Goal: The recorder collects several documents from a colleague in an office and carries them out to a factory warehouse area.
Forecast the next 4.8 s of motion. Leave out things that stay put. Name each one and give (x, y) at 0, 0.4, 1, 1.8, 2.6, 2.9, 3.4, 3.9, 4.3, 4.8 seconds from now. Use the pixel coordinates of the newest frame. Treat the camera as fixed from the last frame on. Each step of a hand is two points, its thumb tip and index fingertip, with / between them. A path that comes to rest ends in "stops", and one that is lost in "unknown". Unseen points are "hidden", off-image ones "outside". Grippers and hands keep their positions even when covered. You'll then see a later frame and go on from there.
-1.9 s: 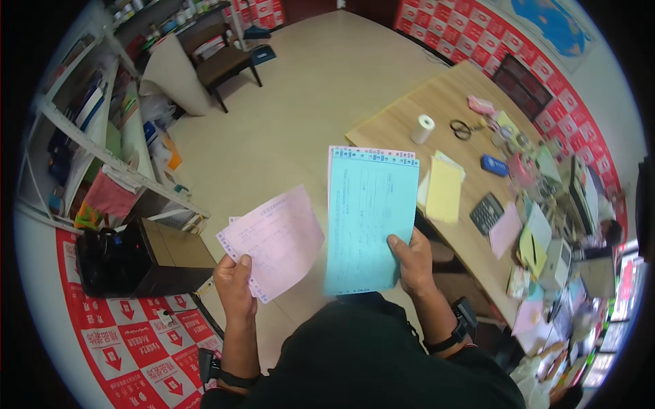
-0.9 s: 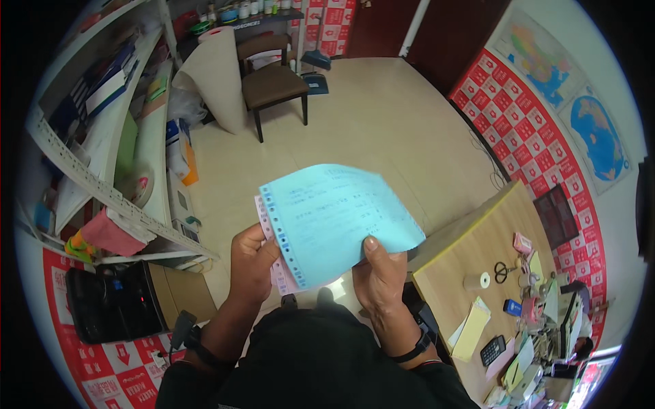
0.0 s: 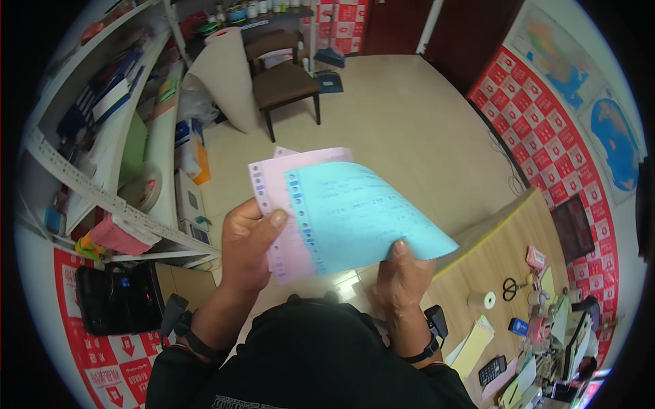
pink paper forms with white label: (279, 194) (270, 193) (270, 189) (271, 164) (278, 170) (293, 170) (322, 190) (342, 116) (364, 71) (420, 44)
blue paper form: (360, 217) (350, 218) (344, 218) (354, 212) (368, 222) (382, 220) (398, 205) (420, 160) (433, 136) (449, 96)
left hand: (280, 214)/(297, 201) (278, 211)/(292, 200) (280, 209)/(290, 193) (256, 208)/(262, 192) (274, 213)/(279, 197) (291, 212)/(296, 198) (313, 185)/(318, 179) (322, 115)/(326, 112) (354, 73)/(358, 69) (414, 45)/(416, 43)
right hand: (400, 243)/(408, 215) (389, 242)/(396, 216) (381, 242)/(387, 217) (422, 242)/(427, 216) (423, 249)/(439, 223) (432, 243)/(446, 216) (443, 215)/(444, 201) (443, 172)/(441, 167) (452, 146)/(451, 146) (466, 103)/(466, 105)

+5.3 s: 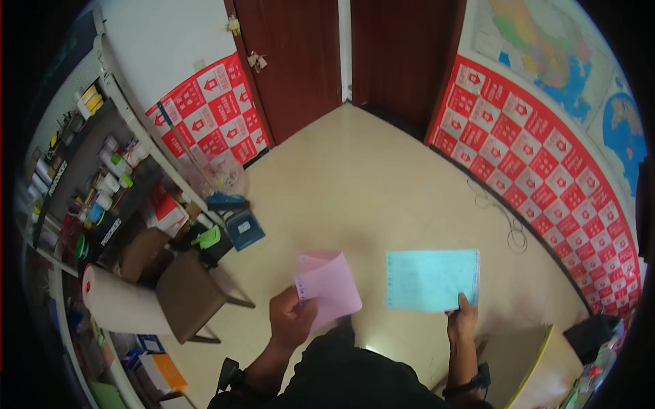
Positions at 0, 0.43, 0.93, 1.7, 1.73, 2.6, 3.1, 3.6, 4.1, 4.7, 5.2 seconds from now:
pink paper forms with white label: (330, 288) (351, 149) (304, 93) (242, 77) (242, 76) (238, 73) (246, 69) (278, 57) (286, 58) (293, 57) (296, 62)
blue paper form: (433, 279) (420, 187) (352, 104) (277, 68) (275, 67) (267, 71) (304, 81) (318, 81) (317, 77) (338, 91) hidden
red-brown wooden door with cloth-wrapped handle: (294, 59) (294, 59) (294, 59) (294, 59) (294, 59) (284, 29) (340, 27) (359, 39) (354, 41) (371, 58) (379, 84)
left hand: (316, 299)/(319, 289) (343, 152)/(345, 147) (289, 99)/(289, 99) (240, 76)/(238, 80) (239, 74)/(237, 78) (235, 72)/(234, 76) (243, 68)/(243, 69) (268, 58)/(269, 58) (275, 57)/(277, 57) (283, 56)/(284, 56) (287, 61)/(288, 63)
right hand: (461, 295)/(463, 285) (448, 185)/(448, 186) (366, 98)/(367, 99) (281, 64)/(280, 62) (278, 62)/(277, 61) (275, 65)/(273, 65) (309, 80)/(310, 78) (325, 79)/(326, 79) (322, 75)/(324, 74) (344, 88)/(346, 86) (331, 122)/(340, 121)

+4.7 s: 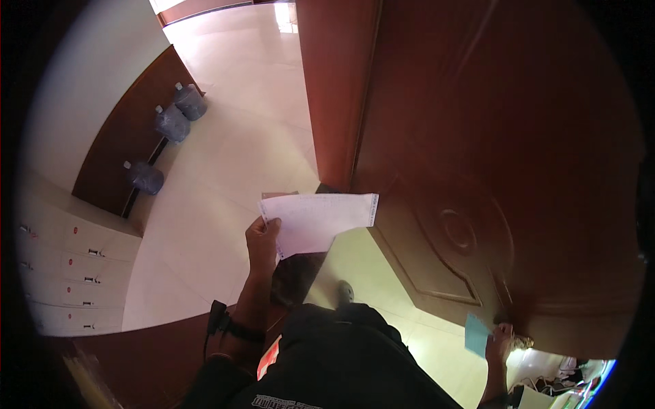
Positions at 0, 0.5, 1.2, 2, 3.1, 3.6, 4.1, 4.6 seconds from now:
pink paper forms with white label: (315, 220) (304, 194) (257, 107) (223, 52) (222, 22) (211, 19) (196, 20) (182, 16)
blue paper form: (477, 335) hidden hidden (297, 77) (281, 37) (257, 30) (227, 25) (220, 26)
red-brown wooden door with cloth-wrapped handle: (496, 184) (480, 211) (465, 161) hidden hidden hidden hidden hidden
left hand: (278, 222)/(281, 217) (275, 193)/(280, 195) (237, 111)/(238, 111) (214, 48)/(215, 49) (216, 24)/(217, 23) (206, 21)/(206, 21) (191, 22)/(192, 23) (179, 18)/(179, 18)
right hand: (493, 340)/(495, 334) (459, 375)/(467, 362) (352, 183)/(358, 174) (299, 76)/(305, 77) (285, 32)/(289, 33) (257, 29)/(260, 30) (231, 19)/(233, 19) (220, 24)/(222, 25)

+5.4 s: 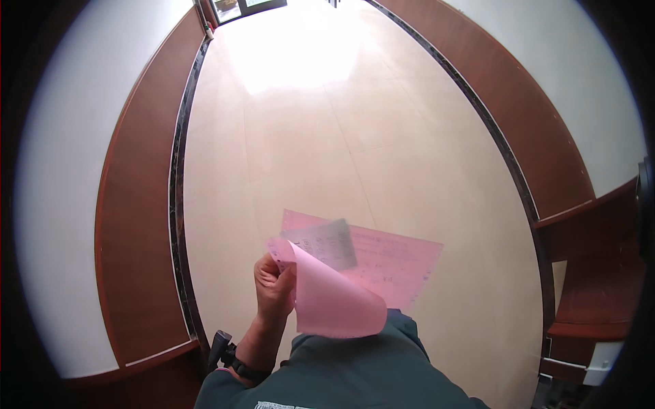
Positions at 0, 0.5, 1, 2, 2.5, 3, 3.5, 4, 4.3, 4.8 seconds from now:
pink paper forms with white label: (346, 276) (291, 72) (273, 32) outside outside outside outside outside stops
blue paper form: (429, 270) (397, 96) (389, 166) (451, 124) (373, 16) (394, 27) outside outside outside hidden
left hand: (294, 264)/(297, 258) (257, 72)/(259, 73) (247, 34)/(250, 36) outside outside outside outside outside outside outside
right hand: (426, 368)/(430, 366) (416, 94)/(418, 95) (393, 168)/(394, 162) (454, 126)/(458, 129) (378, 17)/(381, 19) (393, 25)/(397, 28) outside outside outside outside

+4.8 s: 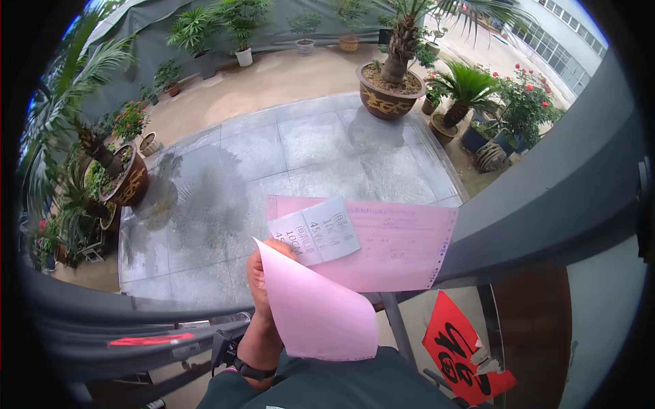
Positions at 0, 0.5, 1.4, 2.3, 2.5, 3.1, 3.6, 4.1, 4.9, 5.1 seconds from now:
pink paper forms with white label: (340, 274) (299, 75) (282, 20) (253, 15) (252, 9) (273, 16) (283, 18) (302, 21) (349, 15) (358, 16)
blue paper form: hidden hidden (364, 105) (325, 57) (331, 65) (327, 60) (328, 66) (332, 67) (348, 66) (355, 66)
left hand: (277, 273)/(291, 265) (272, 74)/(271, 76) (264, 20)/(262, 24) (244, 13)/(243, 16) (248, 8)/(247, 11) (268, 14)/(268, 17) (278, 15)/(278, 19) (300, 19)/(299, 21) (348, 14)/(347, 14) (357, 15)/(356, 15)

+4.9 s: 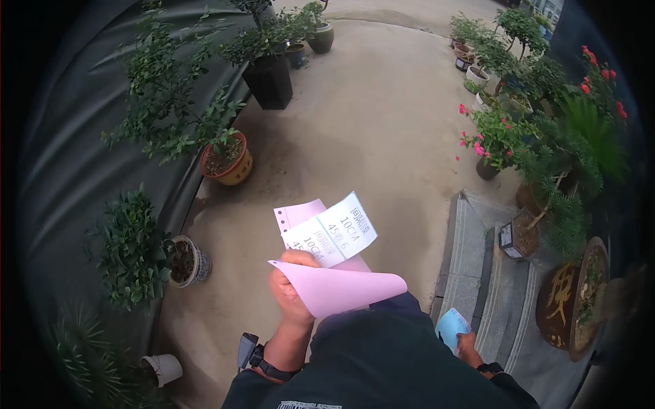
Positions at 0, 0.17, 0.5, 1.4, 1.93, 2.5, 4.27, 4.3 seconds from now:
pink paper forms with white label: (330, 266) (338, 183) (347, 82) (355, 5) outside outside outside outside
blue paper form: (452, 329) (447, 302) (438, 200) (423, 114) (415, 52) (408, 48) (372, 1) (372, 2)
left hand: (319, 269)/(313, 272) (328, 184)/(322, 188) (338, 80)/(335, 85) (351, 3)/(349, 5) outside outside outside outside
right hand: (455, 335)/(460, 333) (451, 307)/(455, 306) (446, 203)/(448, 203) (426, 114)/(430, 117) (420, 52)/(422, 54) (410, 47)/(413, 50) (374, 0)/(375, 2) (373, 1)/(375, 2)

